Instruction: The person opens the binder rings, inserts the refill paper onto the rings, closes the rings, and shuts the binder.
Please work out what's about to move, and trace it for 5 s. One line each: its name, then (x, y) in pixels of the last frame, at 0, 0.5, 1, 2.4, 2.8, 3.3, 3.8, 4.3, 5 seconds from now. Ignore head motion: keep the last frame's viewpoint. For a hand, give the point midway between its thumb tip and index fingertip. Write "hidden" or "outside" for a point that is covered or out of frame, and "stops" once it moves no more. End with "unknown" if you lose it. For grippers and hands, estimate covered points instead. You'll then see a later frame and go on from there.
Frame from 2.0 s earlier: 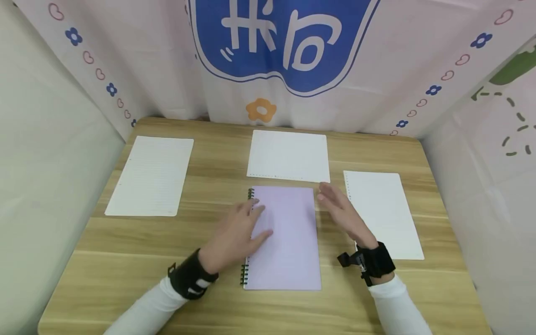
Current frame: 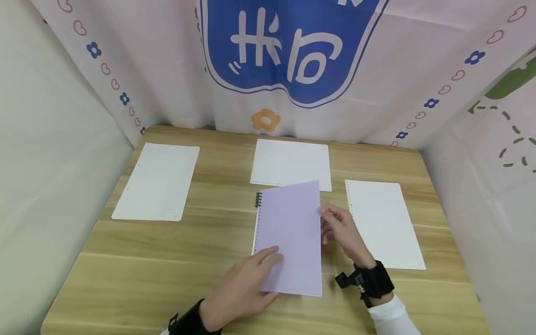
purple ring binder: (287, 239) (280, 239) (266, 237) stops
left hand: (274, 275) (258, 268) (222, 238) (186, 241) (197, 228) (254, 194) (258, 194) (258, 194) (255, 205)
right hand: (310, 215) (292, 237) (292, 238) (301, 237) (298, 223) (265, 195) (261, 193) (261, 193) (261, 205)

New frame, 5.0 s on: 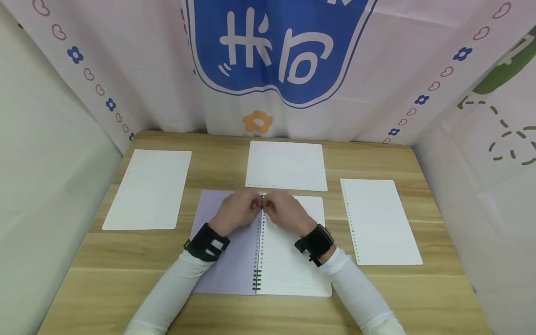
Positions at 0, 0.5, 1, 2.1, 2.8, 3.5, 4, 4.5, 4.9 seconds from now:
left hand: (251, 209) (251, 211) (252, 210) (253, 209) (254, 210) (248, 213) (250, 250) (250, 273) (251, 269)
right hand: (257, 208) (256, 212) (255, 212) (257, 208) (258, 209) (262, 212) (260, 247) (253, 270) (254, 268)

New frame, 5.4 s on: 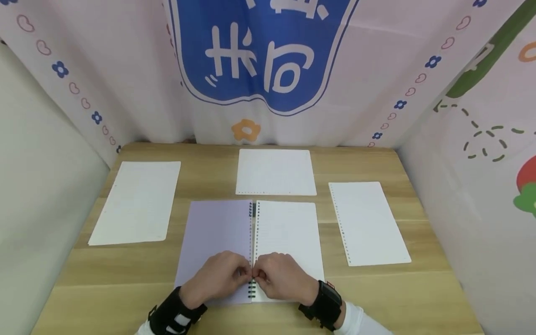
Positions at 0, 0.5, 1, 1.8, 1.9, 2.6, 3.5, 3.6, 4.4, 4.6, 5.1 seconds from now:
left hand: (244, 278) (245, 280) (245, 279) (243, 299) (242, 299) (238, 299) (236, 297) (237, 296) (235, 296) (236, 291) (286, 253)
right hand: (249, 278) (249, 278) (249, 278) (248, 298) (247, 299) (245, 301) (248, 295) (247, 294) (250, 295) (251, 292) (296, 245)

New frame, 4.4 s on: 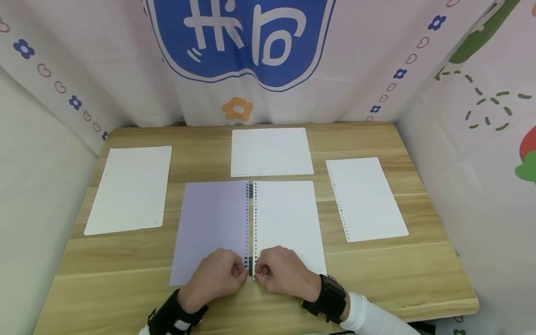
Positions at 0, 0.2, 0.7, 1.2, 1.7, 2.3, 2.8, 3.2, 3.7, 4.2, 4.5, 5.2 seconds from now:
white punched refill sheet: (365, 198) (365, 198) (365, 198) (365, 198) (365, 197) (369, 199) (362, 199) (336, 207) (313, 212) (293, 222) (290, 224) (290, 226)
left hand: (235, 277) (236, 273) (284, 234) (334, 232) (336, 235) (337, 233) (323, 203) (298, 207) (273, 213) (253, 201) (255, 205) (254, 207)
right hand: (250, 276) (251, 272) (294, 225) (373, 201) (383, 204) (391, 204) (382, 208) (359, 211) (332, 209) (313, 217) (310, 218) (310, 221)

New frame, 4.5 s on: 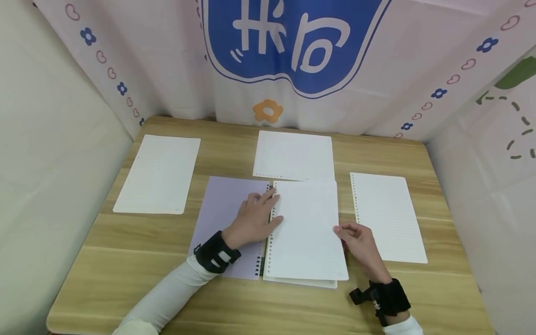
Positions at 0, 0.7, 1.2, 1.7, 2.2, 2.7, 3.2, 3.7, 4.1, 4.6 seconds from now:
left hand: (273, 206) (273, 208) (272, 222) (269, 254) (268, 251) (267, 254) (305, 233) (350, 243) (348, 245) unknown
right hand: (327, 228) (326, 230) (326, 231) (325, 233) (324, 234) (330, 233) (373, 221) (403, 229) (407, 229) (412, 228)

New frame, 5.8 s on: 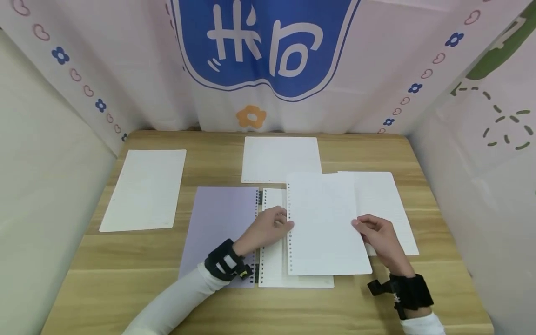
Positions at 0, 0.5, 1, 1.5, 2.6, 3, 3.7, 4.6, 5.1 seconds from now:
white punched refill sheet: (325, 223) (308, 229) (299, 232) (298, 234) (297, 237) stops
left hand: (283, 221) (262, 206) (262, 212) (263, 213) (263, 228) (262, 245) (261, 252) (316, 229) (343, 250)
right hand: (346, 221) (328, 227) (320, 229) (319, 231) (318, 232) (317, 233) (320, 234) (377, 214) (394, 223)

